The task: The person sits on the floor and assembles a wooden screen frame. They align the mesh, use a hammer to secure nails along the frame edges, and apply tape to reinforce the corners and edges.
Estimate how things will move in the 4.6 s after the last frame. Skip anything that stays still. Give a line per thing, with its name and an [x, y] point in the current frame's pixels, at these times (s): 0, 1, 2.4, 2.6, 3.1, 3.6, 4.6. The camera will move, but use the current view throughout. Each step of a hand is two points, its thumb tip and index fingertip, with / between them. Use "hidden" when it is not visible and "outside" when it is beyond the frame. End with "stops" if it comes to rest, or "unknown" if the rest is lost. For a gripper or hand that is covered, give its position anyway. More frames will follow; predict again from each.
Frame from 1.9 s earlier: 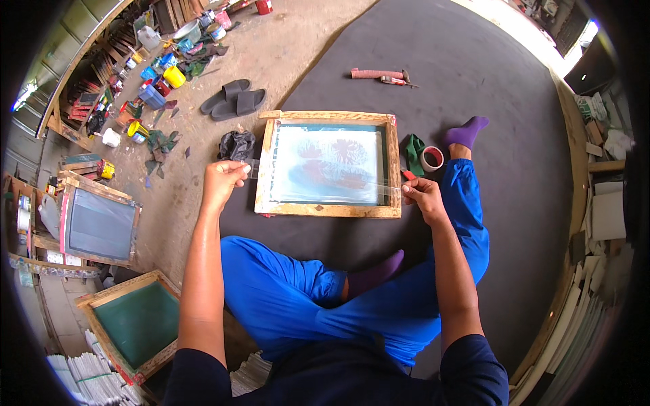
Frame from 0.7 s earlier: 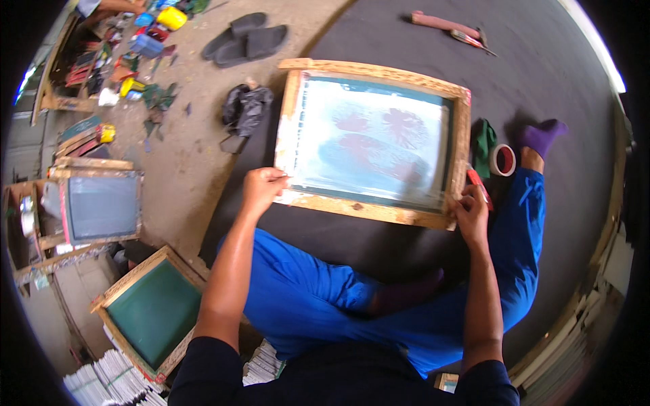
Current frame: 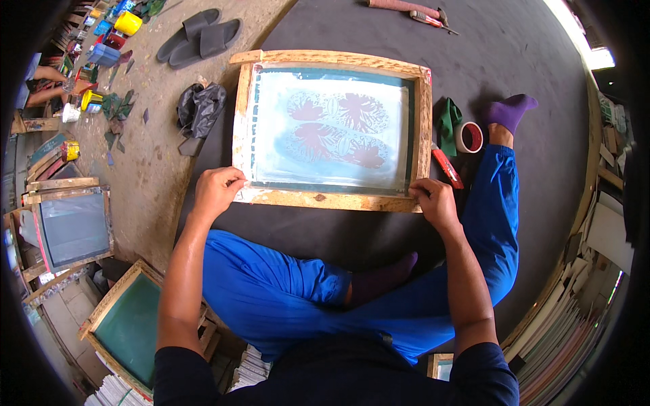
left hand: [244, 180]/[240, 178] [245, 187]/[248, 181] [243, 191]/[249, 184] [243, 192]/[248, 184] [243, 193]/[249, 186] [243, 199]/[249, 191] [336, 215]/[339, 194]
right hand: [415, 191]/[414, 185] [410, 194]/[408, 191] [411, 195]/[408, 193] [410, 195]/[408, 193] [410, 198]/[409, 195] [413, 200]/[408, 201] [366, 218]/[364, 192]

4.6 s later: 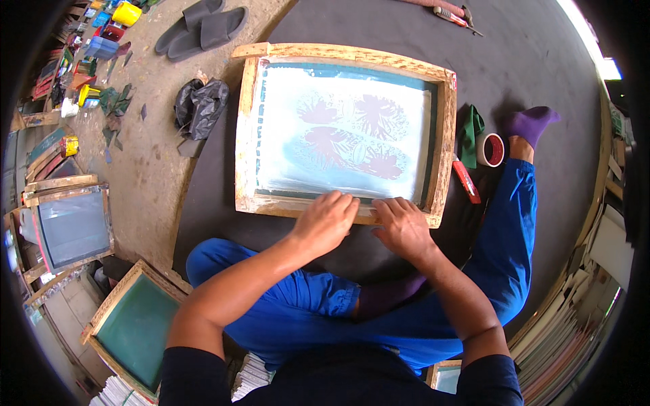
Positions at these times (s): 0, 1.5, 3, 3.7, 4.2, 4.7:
clear tape strip: [340, 201] [342, 199] [342, 179] [340, 180] [341, 177] hidden
left hand: [347, 226]/[351, 205] [278, 212]/[277, 198] [271, 190]/[270, 173] [255, 185]/[261, 178] [253, 195]/[261, 178] [276, 182]/[264, 164]
right hand: [377, 230]/[378, 204] [404, 217]/[415, 207] [418, 197]/[420, 183] [428, 196]/[423, 187] [427, 204]/[424, 190] [418, 196]/[429, 175]

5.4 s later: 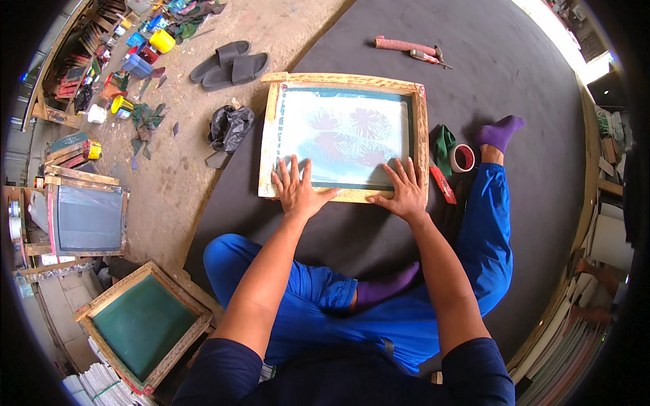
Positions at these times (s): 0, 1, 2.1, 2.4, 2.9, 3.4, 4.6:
black-handled pliers: hidden [450, 217] [450, 217] [450, 217] [455, 198] [453, 213] [425, 213]
left hand: [338, 193]/[306, 159] [329, 204]/[309, 171] [363, 218]/[355, 188] [386, 222]/[391, 196] [385, 222]/[393, 199] [386, 224]/[396, 201] [392, 226]/[403, 200]
right hand: [369, 201]/[388, 164] [376, 214]/[388, 183] [399, 217]/[403, 198] [433, 208]/[443, 201] [442, 208]/[459, 201] [444, 223]/[448, 219] [426, 224]/[433, 224]

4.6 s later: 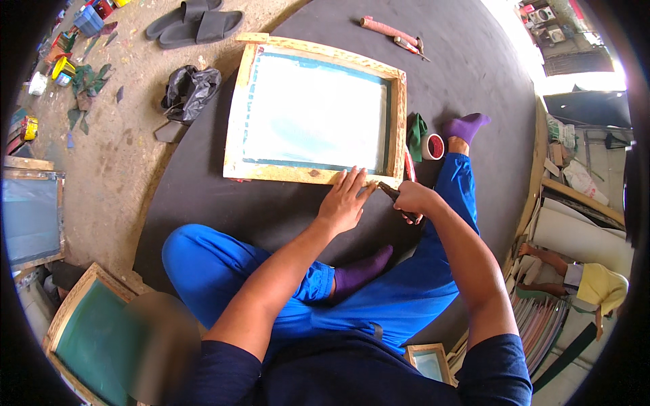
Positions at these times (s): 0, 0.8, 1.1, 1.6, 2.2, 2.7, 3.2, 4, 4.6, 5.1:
black-handled pliers: [396, 197] [394, 198] [386, 199] [384, 197] [393, 195] [390, 195] [381, 197] [392, 198] [386, 190] [384, 197]
right hand: [397, 208]/[403, 207] [397, 209]/[399, 208] [387, 211]/[390, 202] [385, 208]/[388, 203] [392, 205]/[400, 210] [393, 201]/[398, 204] [381, 208]/[385, 202] [390, 209]/[392, 209] [397, 201]/[400, 206] [383, 205]/[387, 198]

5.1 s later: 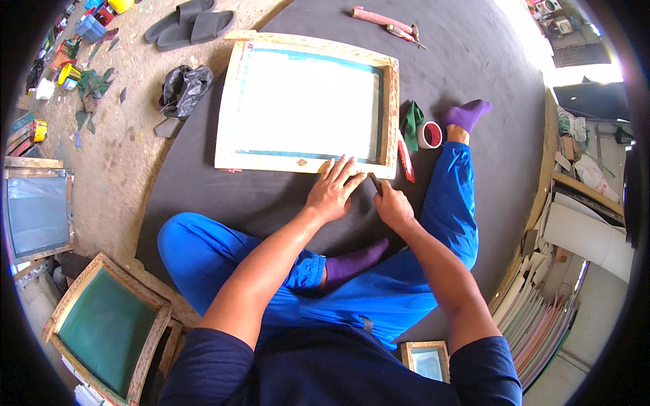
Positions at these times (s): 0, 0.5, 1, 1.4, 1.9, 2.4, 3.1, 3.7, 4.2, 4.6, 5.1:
black-handled pliers: [379, 187] [381, 189] [372, 182] [373, 183] [401, 190] stops
left hand: [347, 196]/[364, 174] [343, 198]/[356, 165] [341, 197]/[354, 164] [342, 198]/[354, 163] [347, 203]/[352, 166] [288, 168]/[279, 149] [228, 151]/[217, 154] [230, 145]/[215, 158] [230, 148]/[214, 154] [292, 175]/[295, 146] [271, 161]/[284, 145]
right hand: [378, 195]/[383, 188] [373, 195]/[379, 186] [366, 188]/[373, 190] [368, 189]/[375, 191] [392, 195]/[402, 194] [356, 185]/[367, 155] [334, 179]/[344, 162] [308, 178]/[317, 160] [300, 175]/[311, 158] [370, 144]/[386, 136] [368, 152]/[379, 156]

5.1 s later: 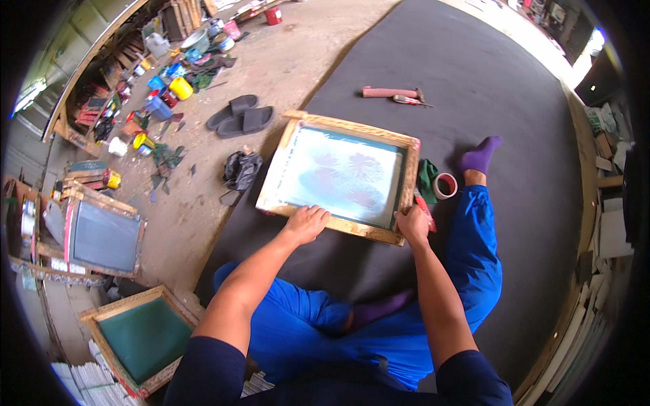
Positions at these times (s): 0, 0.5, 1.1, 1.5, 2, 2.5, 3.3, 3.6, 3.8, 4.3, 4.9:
wooden screen frame with floral stencil: [339, 177] [337, 177] [351, 166] [342, 162] [341, 162] [338, 161] [343, 168] stops
hammer with pink handle: [392, 93] [392, 93] [392, 93] [392, 93] [392, 93] [406, 98] [437, 131] [420, 234] [408, 248] [406, 251] [387, 251]
left hand: [315, 227]/[325, 213] [345, 255]/[342, 227] [327, 246]/[330, 228] [328, 241]/[326, 221] [354, 246]/[353, 232] [356, 247]/[354, 234] [349, 241]/[349, 227] [362, 236]/[361, 214] [370, 234]/[364, 209] [369, 236]/[368, 211] [299, 222]/[286, 211]
right hand: [395, 213]/[407, 216] [371, 233]/[381, 217] [363, 232]/[369, 216] [386, 182]/[394, 172] [386, 109]/[391, 102] [384, 92]/[396, 96] [437, 148]/[440, 130] [413, 230]/[421, 216] [401, 249]/[411, 228] [398, 250]/[401, 225] [380, 251]/[381, 225]

